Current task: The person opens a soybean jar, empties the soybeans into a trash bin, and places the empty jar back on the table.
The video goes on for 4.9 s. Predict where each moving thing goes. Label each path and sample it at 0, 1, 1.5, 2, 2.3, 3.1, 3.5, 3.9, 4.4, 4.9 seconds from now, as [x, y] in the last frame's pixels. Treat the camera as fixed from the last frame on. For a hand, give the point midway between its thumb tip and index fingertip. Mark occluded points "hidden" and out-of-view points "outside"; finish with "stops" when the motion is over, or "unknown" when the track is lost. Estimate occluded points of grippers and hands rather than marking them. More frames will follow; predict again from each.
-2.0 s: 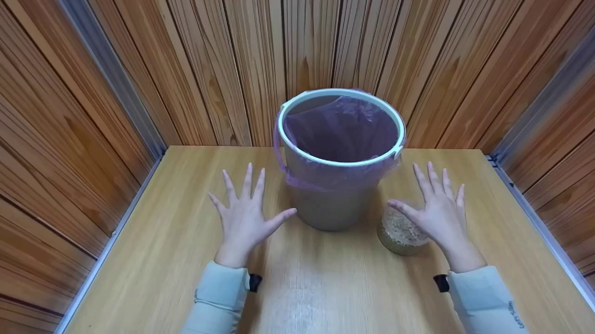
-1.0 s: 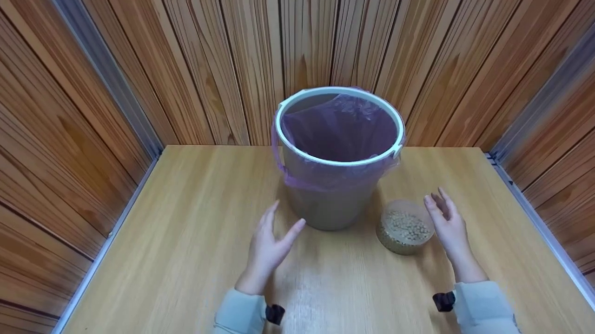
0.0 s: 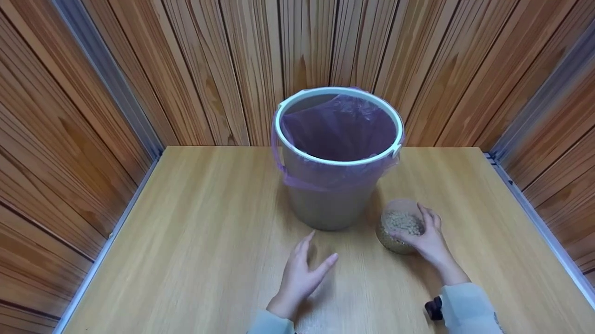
clear plastic jar: [402, 228] [383, 236] [375, 241] [367, 248] [358, 250] [341, 257] [338, 252] [339, 252] [347, 265] [338, 251]
round translucent plastic lid: [404, 220] [386, 227] [378, 233] [370, 238] [363, 240] [343, 249] [341, 246] [342, 247] [350, 263] [340, 245]
left hand: [328, 242] [337, 251] [334, 254] [338, 258] [342, 262] [341, 258] [340, 254] [340, 252] [347, 265] [337, 253]
right hand: [412, 218] [393, 228] [386, 234] [379, 238] [370, 241] [349, 251] [343, 249] [343, 252] [354, 269] [357, 246]

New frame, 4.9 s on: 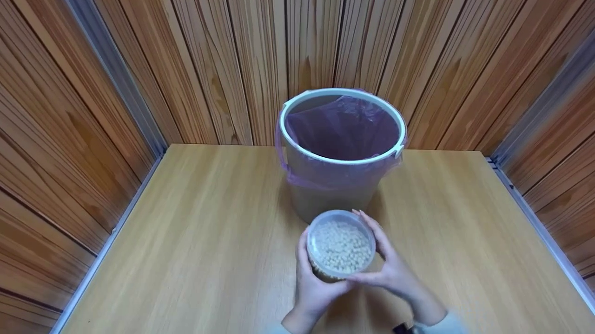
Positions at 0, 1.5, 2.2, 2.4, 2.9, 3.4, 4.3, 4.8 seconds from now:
clear plastic jar: [339, 249] [336, 256] [324, 244] [322, 241] [313, 228] [307, 216] [299, 170] [297, 139]
round translucent plastic lid: [341, 243] [344, 246] [389, 228] [400, 227] [402, 236] [394, 254] stops
left hand: [338, 251] [338, 258] [323, 247] [321, 244] [312, 231] [306, 220] [296, 175] [294, 143]
right hand: [358, 245] [354, 252] [399, 236] [408, 234] [410, 240] [403, 254] [424, 213] [430, 155]

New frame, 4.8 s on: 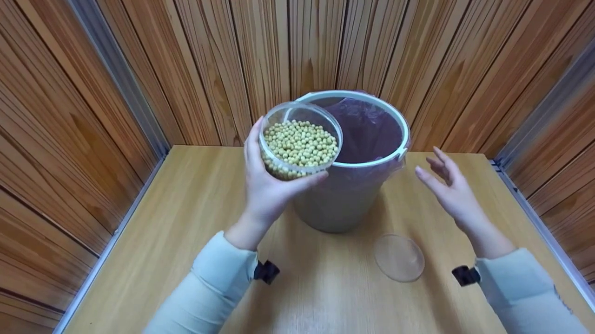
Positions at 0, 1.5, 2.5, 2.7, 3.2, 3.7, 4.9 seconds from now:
clear plastic jar: [299, 142] [325, 116] [327, 125] [327, 125] [328, 125] [326, 124] [323, 123]
left hand: [296, 146] [330, 116] [337, 125] stops
right hand: [433, 159] [394, 138] stops

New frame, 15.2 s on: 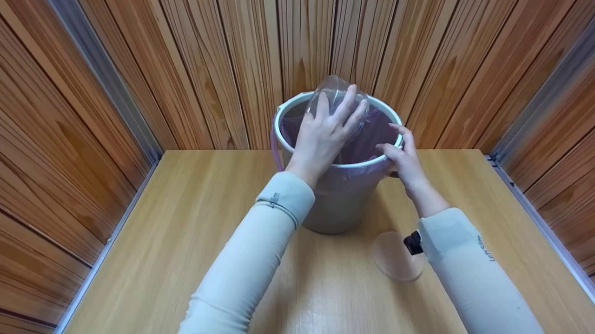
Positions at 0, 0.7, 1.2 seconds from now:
left hand: [352, 115] [342, 111] [337, 111]

